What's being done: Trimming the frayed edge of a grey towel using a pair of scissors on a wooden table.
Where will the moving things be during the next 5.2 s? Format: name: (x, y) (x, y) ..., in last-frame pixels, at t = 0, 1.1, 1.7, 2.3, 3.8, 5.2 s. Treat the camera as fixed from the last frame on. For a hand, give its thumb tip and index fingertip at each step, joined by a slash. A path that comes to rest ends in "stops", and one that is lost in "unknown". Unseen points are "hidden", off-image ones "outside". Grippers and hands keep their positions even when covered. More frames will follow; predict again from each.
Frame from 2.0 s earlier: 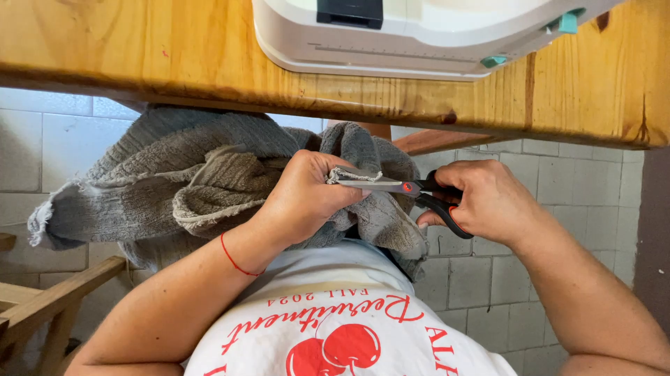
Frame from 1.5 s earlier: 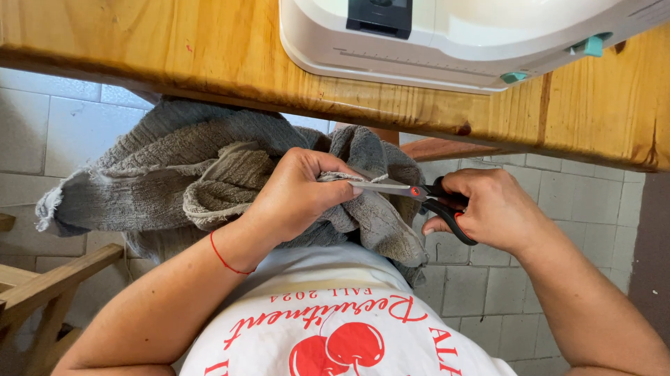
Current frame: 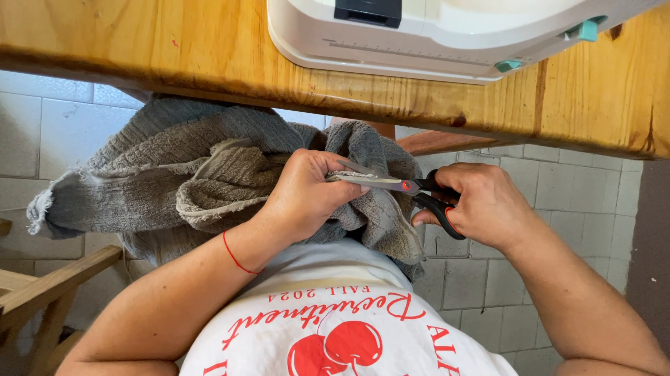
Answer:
grey frayed towel: (230, 180) (216, 169) (226, 184) (232, 183) stops
black and red scissors: (409, 187) (442, 193) (436, 200) (420, 202) (432, 195) (421, 198)
left hand: (365, 190)/(370, 181) (330, 189)/(328, 191) (359, 186)/(365, 189) (376, 195)/(372, 194) (359, 203)/(363, 177) (373, 195)/(377, 191)
right hand: (416, 221)/(438, 200) (443, 224)/(472, 211) (438, 232)/(463, 221) (422, 238)/(446, 227) (432, 227)/(461, 215) (427, 232)/(451, 211)

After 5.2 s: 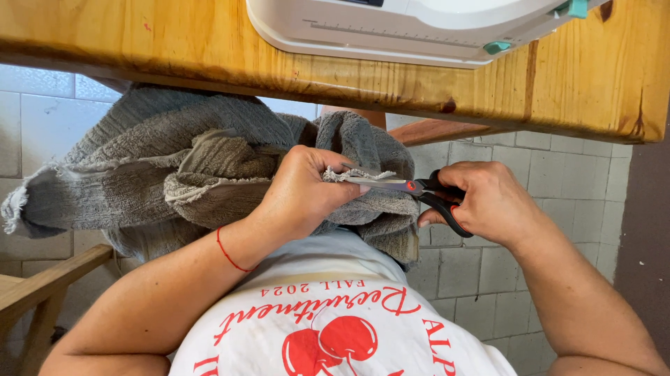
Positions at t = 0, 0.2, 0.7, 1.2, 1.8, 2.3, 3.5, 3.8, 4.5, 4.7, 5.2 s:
black and red scissors: (412, 187) (414, 188) (412, 187) (419, 189) (413, 186) (408, 186) (411, 186) (410, 184) (415, 164) (440, 149) (433, 152)
left hand: (363, 184)/(368, 181) (362, 188)/(367, 183) (361, 188)/(370, 180) (358, 180)/(362, 171) (361, 183)/(363, 177) (366, 183)/(369, 176) (363, 181)/(365, 173) (366, 184)/(368, 178) (369, 182)/(371, 187) (344, 185)/(352, 180) (348, 198)/(351, 187)
right hand: (419, 222)/(443, 199) (421, 221)/(444, 203) (419, 220)/(445, 202) (425, 219)/(450, 204) (418, 220)/(442, 203) (412, 226)/(435, 200) (415, 220)/(444, 204) (417, 224)/(440, 198) (378, 211)/(381, 178) (388, 197)/(393, 180) (382, 200)/(388, 190)

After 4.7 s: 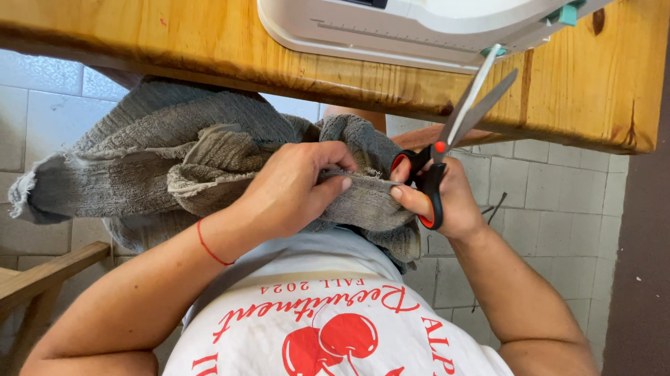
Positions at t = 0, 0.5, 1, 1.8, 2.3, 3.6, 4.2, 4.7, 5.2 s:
black and red scissors: (440, 149) (433, 152) (407, 157) (403, 191) (399, 189) (398, 188) (395, 185) stops
left hand: (345, 180)/(353, 176) (349, 193)/(352, 183) (356, 169)/(357, 179) (361, 180)/(362, 177) (360, 187)/(359, 181) (357, 183)/(356, 175) (359, 189)/(358, 179) stops
right hand: (388, 195)/(393, 179) (382, 198)/(388, 188) (368, 199)/(374, 190) (407, 235)/(426, 200) (406, 231)/(426, 201) (402, 225)/(425, 199) (401, 224)/(423, 194) (404, 219)/(427, 200) (399, 224)/(427, 205)

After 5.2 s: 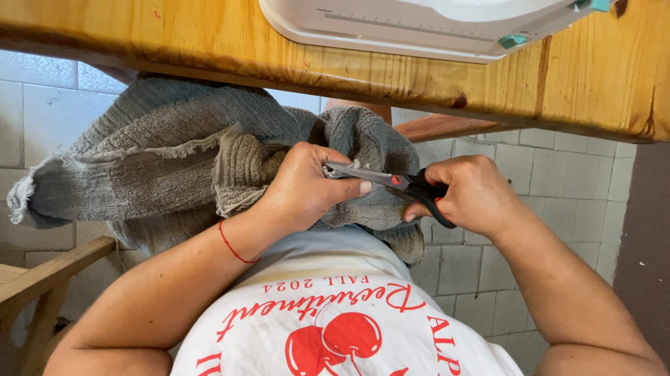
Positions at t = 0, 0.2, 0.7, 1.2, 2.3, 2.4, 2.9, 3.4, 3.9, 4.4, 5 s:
grey frayed towel: (230, 169) (234, 170) (222, 143) (236, 173) (232, 172) stops
black and red scissors: (398, 182) (436, 152) (474, 135) (448, 145) (411, 160) (406, 181) (407, 190) stops
left hand: (365, 186)/(360, 178) (372, 183)/(372, 179) (289, 182)/(289, 183) (349, 184)/(354, 182) (370, 188)/(372, 180) (371, 188)/(373, 179) (374, 198)/(372, 184) (366, 193)/(368, 181) (367, 190)/(368, 183) (364, 190)/(364, 186) (370, 186)/(368, 185)
right hand: (405, 220)/(435, 200) (398, 210)/(403, 174) (414, 189)/(427, 192) (394, 196)/(402, 184) (373, 201)/(387, 187) (391, 224)/(403, 194) (415, 241)/(430, 200) (420, 226)/(443, 205) (413, 230)/(433, 199) (415, 221)/(443, 202) (411, 232)/(432, 199)

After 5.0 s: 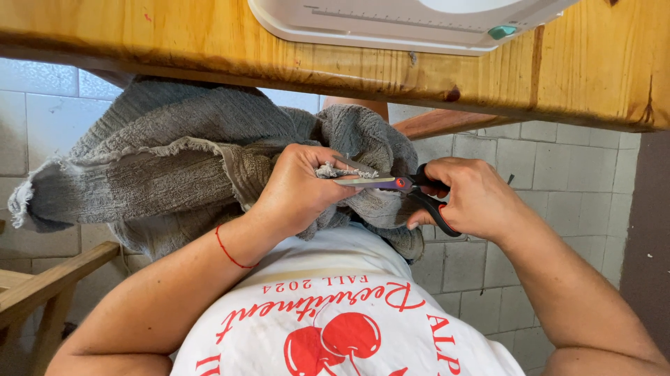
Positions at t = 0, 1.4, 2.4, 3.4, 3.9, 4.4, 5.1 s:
right hand: (407, 226)/(428, 193) (417, 213)/(442, 193) (417, 221)/(437, 196) (406, 220)/(430, 196) (413, 214)/(442, 198) (409, 218)/(431, 194) (410, 211)/(436, 190)

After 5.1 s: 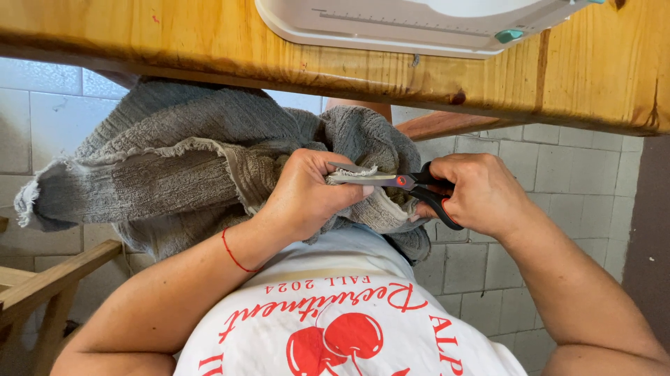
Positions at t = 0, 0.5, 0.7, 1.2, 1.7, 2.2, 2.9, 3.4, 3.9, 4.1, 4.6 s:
black and red scissors: (403, 182) (418, 183) (426, 180) (423, 185) (416, 187) (414, 188) (410, 189) (413, 185) (406, 184) (409, 184) (402, 182)
left hand: (365, 190)/(366, 189) (349, 180)/(353, 176) (328, 194)/(316, 185) (345, 190)/(340, 171) (349, 168)/(355, 171) (358, 170)/(360, 182) (358, 179)/(359, 179) (345, 178)/(352, 177) (357, 180)/(349, 187) (351, 182)/(358, 184) (361, 184)/(368, 176)
right hand: (413, 213)/(439, 193) (422, 214)/(450, 199) (427, 215)/(463, 198) (424, 220)/(465, 204) (419, 223)/(444, 207) (416, 224)/(441, 209) (414, 226)/(437, 204) (423, 212)/(449, 201) (425, 214)/(442, 195) (429, 207)/(446, 197) (420, 202)/(435, 192)

